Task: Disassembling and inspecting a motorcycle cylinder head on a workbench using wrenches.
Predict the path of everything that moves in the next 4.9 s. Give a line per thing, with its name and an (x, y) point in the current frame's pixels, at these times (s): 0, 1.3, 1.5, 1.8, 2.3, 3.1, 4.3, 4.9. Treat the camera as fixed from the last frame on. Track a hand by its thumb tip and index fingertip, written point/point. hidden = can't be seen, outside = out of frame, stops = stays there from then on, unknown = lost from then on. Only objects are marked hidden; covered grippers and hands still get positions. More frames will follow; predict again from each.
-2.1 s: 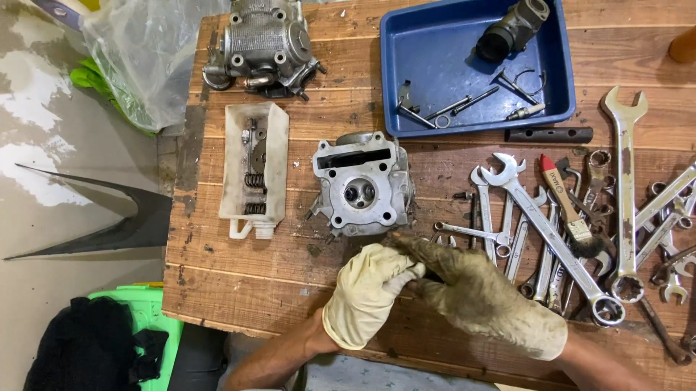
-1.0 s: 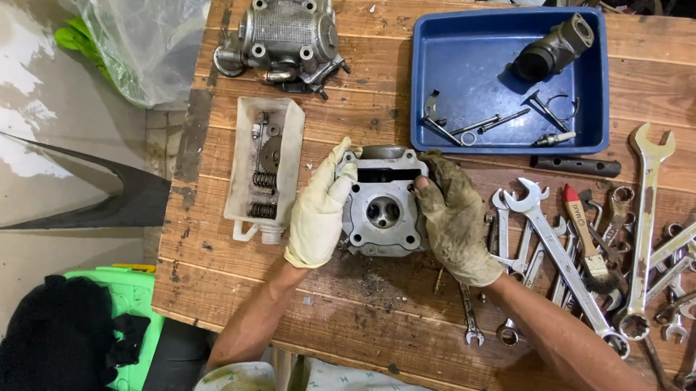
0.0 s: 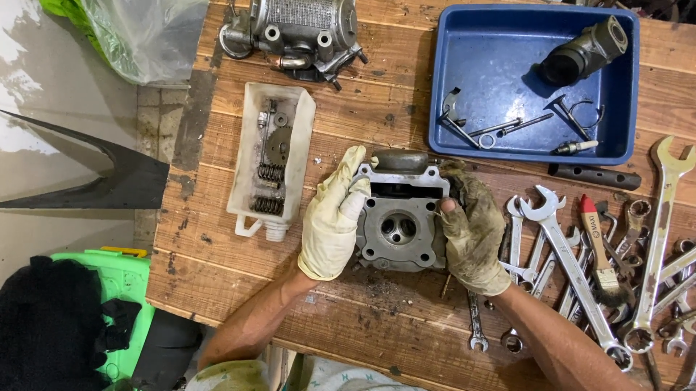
left hand: (369, 182)/(361, 147) (367, 183)/(360, 150) (362, 186)/(357, 155) (360, 186)/(355, 155) (361, 196)/(355, 165) (362, 204)/(354, 173) stops
right hand: (440, 196)/(461, 175) (455, 251)/(463, 221) (478, 267)/(452, 257) (447, 296)/(454, 302) (420, 305)/(452, 266) (413, 288)/(448, 263) stops

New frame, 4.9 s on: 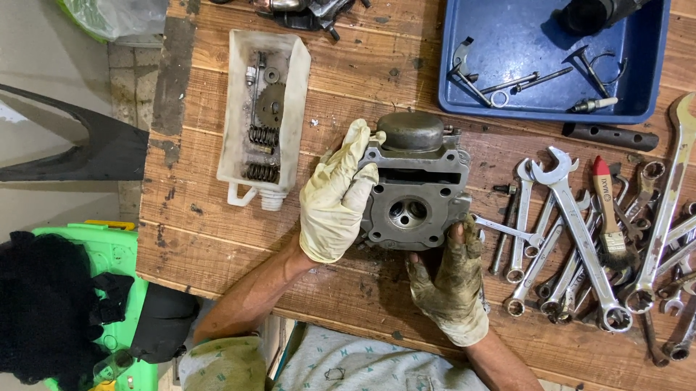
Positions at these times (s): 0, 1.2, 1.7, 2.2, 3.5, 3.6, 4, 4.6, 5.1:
grey cylinder head with round domed cover: (412, 181) (412, 184) (416, 192) (399, 179) (394, 172) (395, 172) (393, 167) (404, 160) (403, 160)
thin small scraping stick: hidden hidden hidden hidden hidden hidden (443, 230) (423, 234) (420, 240)
left hand: (369, 168)/(363, 132) (378, 163)/(381, 137) (391, 174)/(391, 158) (386, 181)/(379, 163) (377, 177)/(373, 148) (377, 177)/(374, 147) (375, 173)/(371, 143) (374, 170)/(369, 135) (378, 164)/(369, 135)
right hand: (417, 256)/(458, 229) (420, 258)/(463, 238) (445, 245)/(477, 204) (425, 221)/(442, 185) (471, 225)/(459, 230) (458, 224)/(448, 227) (406, 218)/(409, 214) (395, 210)/(407, 205) (398, 228)/(405, 209)

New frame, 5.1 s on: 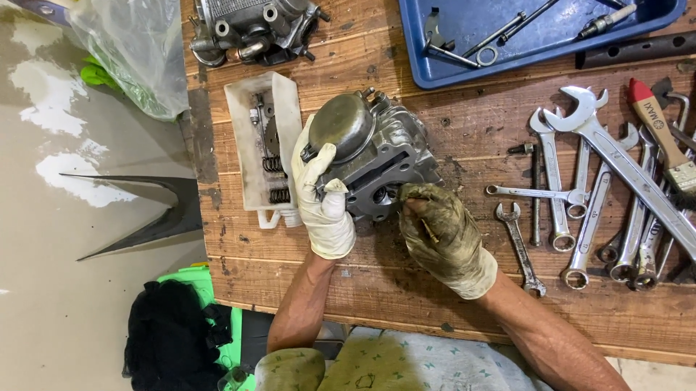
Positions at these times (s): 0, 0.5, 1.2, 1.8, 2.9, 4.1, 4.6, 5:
thin small scraping stick: (426, 227) (405, 203) (405, 203) (405, 203) hidden hidden (395, 192) (390, 189)
left hand: (346, 167)/(334, 142) (344, 173)/(335, 144) (342, 180)/(335, 146) (340, 177)/(334, 142) (349, 175)/(340, 149) (338, 166)/(334, 143) (331, 159)/(327, 137) (330, 159)/(326, 138)
right hand: (407, 219)/(406, 200) (391, 226)/(391, 204) (391, 209)/(391, 200) (404, 202)/(409, 190) (396, 215)/(403, 192) (393, 205)/(396, 197) (399, 194)/(403, 185) (389, 195)/(397, 186)

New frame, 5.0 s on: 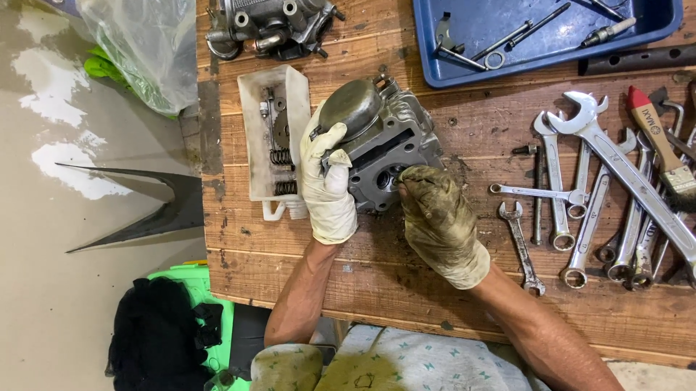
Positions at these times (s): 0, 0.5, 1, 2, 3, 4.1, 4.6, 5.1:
grey cylinder head with round domed cover: (376, 143) (378, 144) (377, 144) (376, 147) (409, 137) (404, 140) stops
thin small scraping stick: (399, 182) (402, 181) hidden hidden hidden hidden hidden (429, 173)
left hand: (344, 149)/(341, 129) (345, 150)/(344, 129) (347, 151)/(344, 134) (353, 153)/(347, 136) (397, 123)/(388, 97) (390, 128)/(382, 107) (391, 130)/(383, 109) (385, 129)/(377, 110)
right hand: (398, 189)/(406, 180) (411, 204)/(418, 196) (408, 198)/(412, 189) (413, 192)/(424, 185) (452, 154)/(455, 129) (434, 180)/(442, 144) (439, 192)/(452, 151) (422, 196)/(445, 152)

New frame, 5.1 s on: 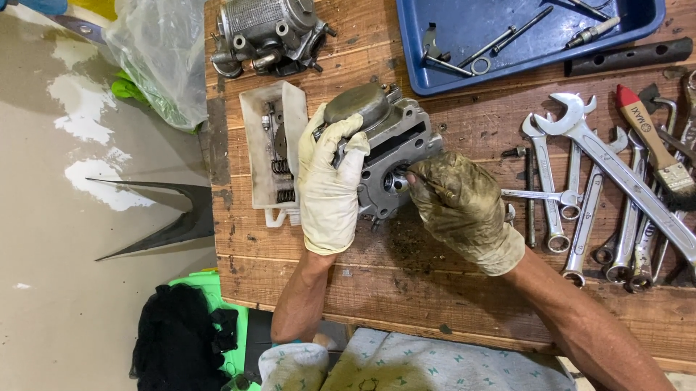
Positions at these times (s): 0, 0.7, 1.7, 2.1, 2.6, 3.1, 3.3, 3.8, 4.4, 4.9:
grey cylinder head with round domed cover: (382, 150) (377, 150) (372, 155) (369, 158) (365, 160) (366, 160) (366, 160) (370, 162) stops
thin small scraping stick: (419, 178) (410, 188) (414, 192) (426, 195) (441, 199) (422, 202) (410, 194) hidden hidden hidden
left hand: (365, 138)/(355, 121) (357, 141)/(351, 123) (352, 148)/(345, 132) (349, 152)/(344, 137) (344, 155)/(339, 140) (344, 156)/(339, 141) (343, 156)/(340, 141) (349, 159)/(344, 143) stops
right hand: (412, 201)/(433, 158) (417, 198)/(432, 155) (422, 207)/(412, 170) (411, 208)/(403, 172) (422, 204)/(417, 169) (414, 202)/(410, 169) (414, 202)/(411, 169) (424, 199)/(423, 169) (427, 200)/(427, 171) (420, 201)/(421, 175)

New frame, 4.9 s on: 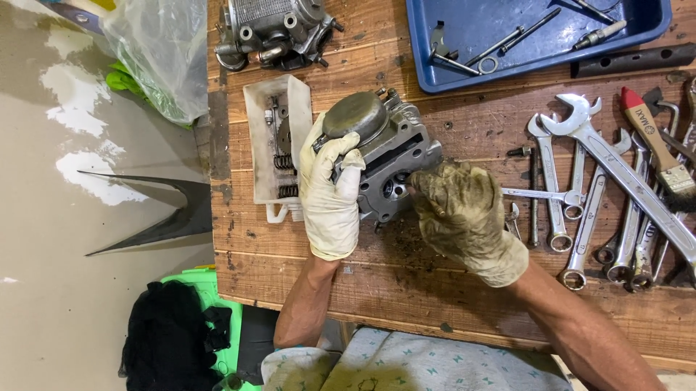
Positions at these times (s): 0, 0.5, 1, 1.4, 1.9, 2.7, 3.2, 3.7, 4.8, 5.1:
grey cylinder head with round domed cover: (381, 156) (377, 156) (378, 156) (377, 155) (377, 156) (372, 163) (365, 165) (382, 171) (351, 184) (349, 182)
thin small scraping stick: hidden hidden (434, 195) hidden hidden (470, 164) (472, 142) hidden hidden hidden
left hand: (360, 151)/(356, 136) (356, 150)/(352, 134) (354, 154)/(351, 139) (354, 152)/(351, 136) (354, 156)/(352, 140) (334, 164)/(338, 154) (334, 162)/(339, 153) (373, 194)/(372, 174) (293, 248)/(256, 172) (322, 227)/(291, 163)
right hand: (426, 197)/(428, 171) (420, 193)/(422, 170) (429, 192)/(430, 172) (425, 192)/(426, 173) (421, 194)/(422, 178) (464, 203)/(476, 200) (465, 160)/(482, 160) (454, 153)/(452, 117) (349, 183)/(360, 115) (362, 182)/(367, 119)

